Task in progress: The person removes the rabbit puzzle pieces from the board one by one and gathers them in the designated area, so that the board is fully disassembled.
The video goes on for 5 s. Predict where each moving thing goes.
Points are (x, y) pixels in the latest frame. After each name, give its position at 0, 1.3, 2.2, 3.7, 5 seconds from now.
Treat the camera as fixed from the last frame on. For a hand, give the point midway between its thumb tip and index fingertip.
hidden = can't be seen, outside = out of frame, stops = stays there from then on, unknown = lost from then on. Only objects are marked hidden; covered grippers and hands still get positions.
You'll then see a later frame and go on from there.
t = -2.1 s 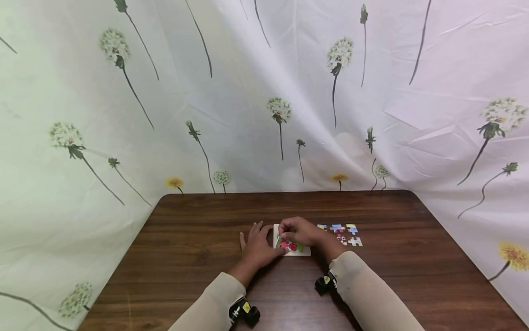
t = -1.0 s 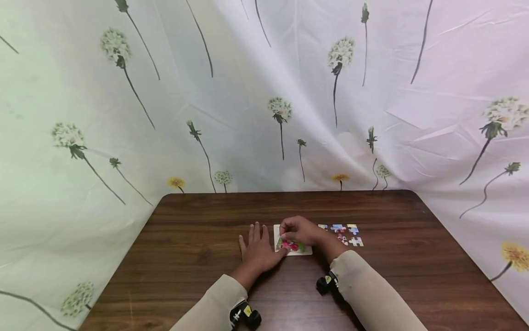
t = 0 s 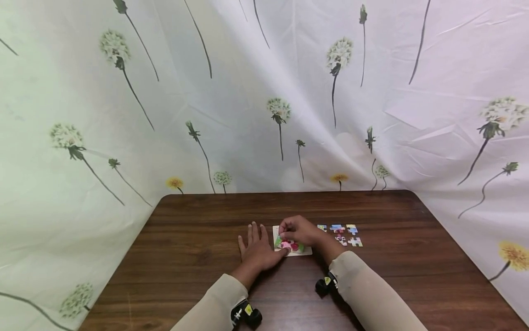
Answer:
mostly green corner puzzle piece: (279, 241) (283, 228) (302, 226) (328, 248) (327, 255)
right hand: (270, 236) (275, 224) (292, 222) (316, 243) (316, 249)

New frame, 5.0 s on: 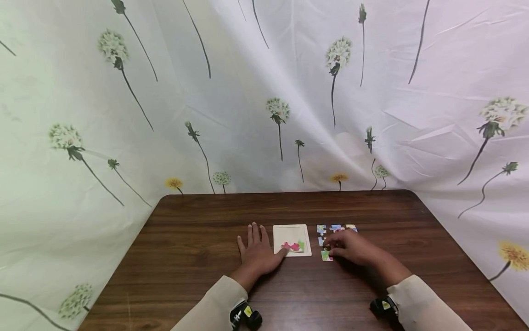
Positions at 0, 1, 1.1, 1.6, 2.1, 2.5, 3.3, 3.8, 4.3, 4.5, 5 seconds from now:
right hand: (315, 250) (306, 240) (304, 239) (293, 237) (285, 236) (279, 239) (278, 245) stops

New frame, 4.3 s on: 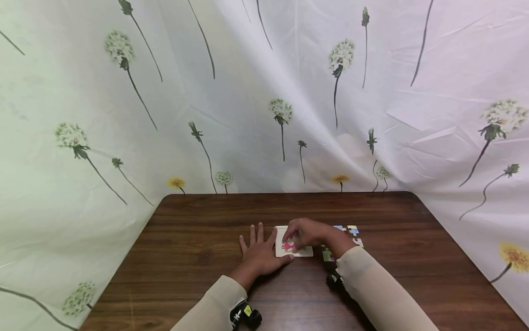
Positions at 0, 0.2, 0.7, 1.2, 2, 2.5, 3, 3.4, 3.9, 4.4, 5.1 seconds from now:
mostly pink puzzle piece: (288, 246) (288, 245) (291, 243) (292, 242) (292, 239) (300, 239) (310, 242) (312, 254) stops
right hand: (278, 246) (279, 247) (282, 246) (281, 244) (282, 239) (289, 237) (298, 240) (303, 242) (301, 252) stops

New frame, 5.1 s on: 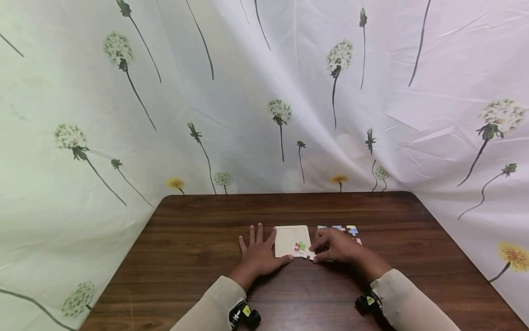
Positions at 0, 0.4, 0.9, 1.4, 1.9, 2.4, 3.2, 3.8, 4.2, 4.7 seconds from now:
mostly pink puzzle piece: (311, 255) (309, 254) (308, 249) (309, 248) (312, 245) (320, 246) (342, 248) (343, 254) stops
right hand: (300, 255) (300, 254) (301, 249) (301, 243) (303, 244) (312, 245) (333, 247) (333, 252) (335, 254) (335, 256)

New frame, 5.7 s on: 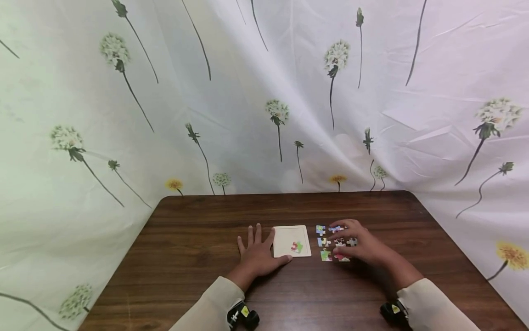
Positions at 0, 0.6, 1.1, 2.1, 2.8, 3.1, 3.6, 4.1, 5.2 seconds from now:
green and pink corner puzzle piece: (297, 246) (297, 246) (297, 246) (296, 246) (297, 246) (297, 246) (296, 246) (297, 242) (327, 239)
right hand: (321, 245) (305, 238) (295, 236) (287, 241) (287, 246) (287, 245) (286, 244) (287, 239) (314, 234)

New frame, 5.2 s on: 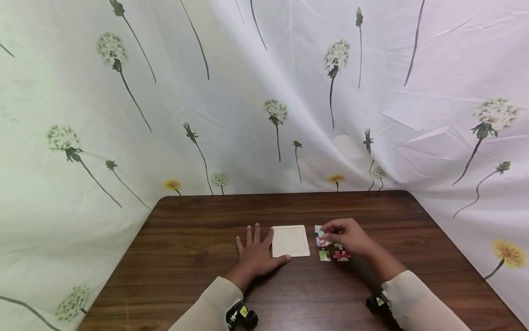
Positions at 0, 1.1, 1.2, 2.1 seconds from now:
green and pink corner puzzle piece: (325, 239) (357, 250) (359, 252) (358, 256)
right hand: (312, 234) (343, 242) (344, 244) (348, 251)

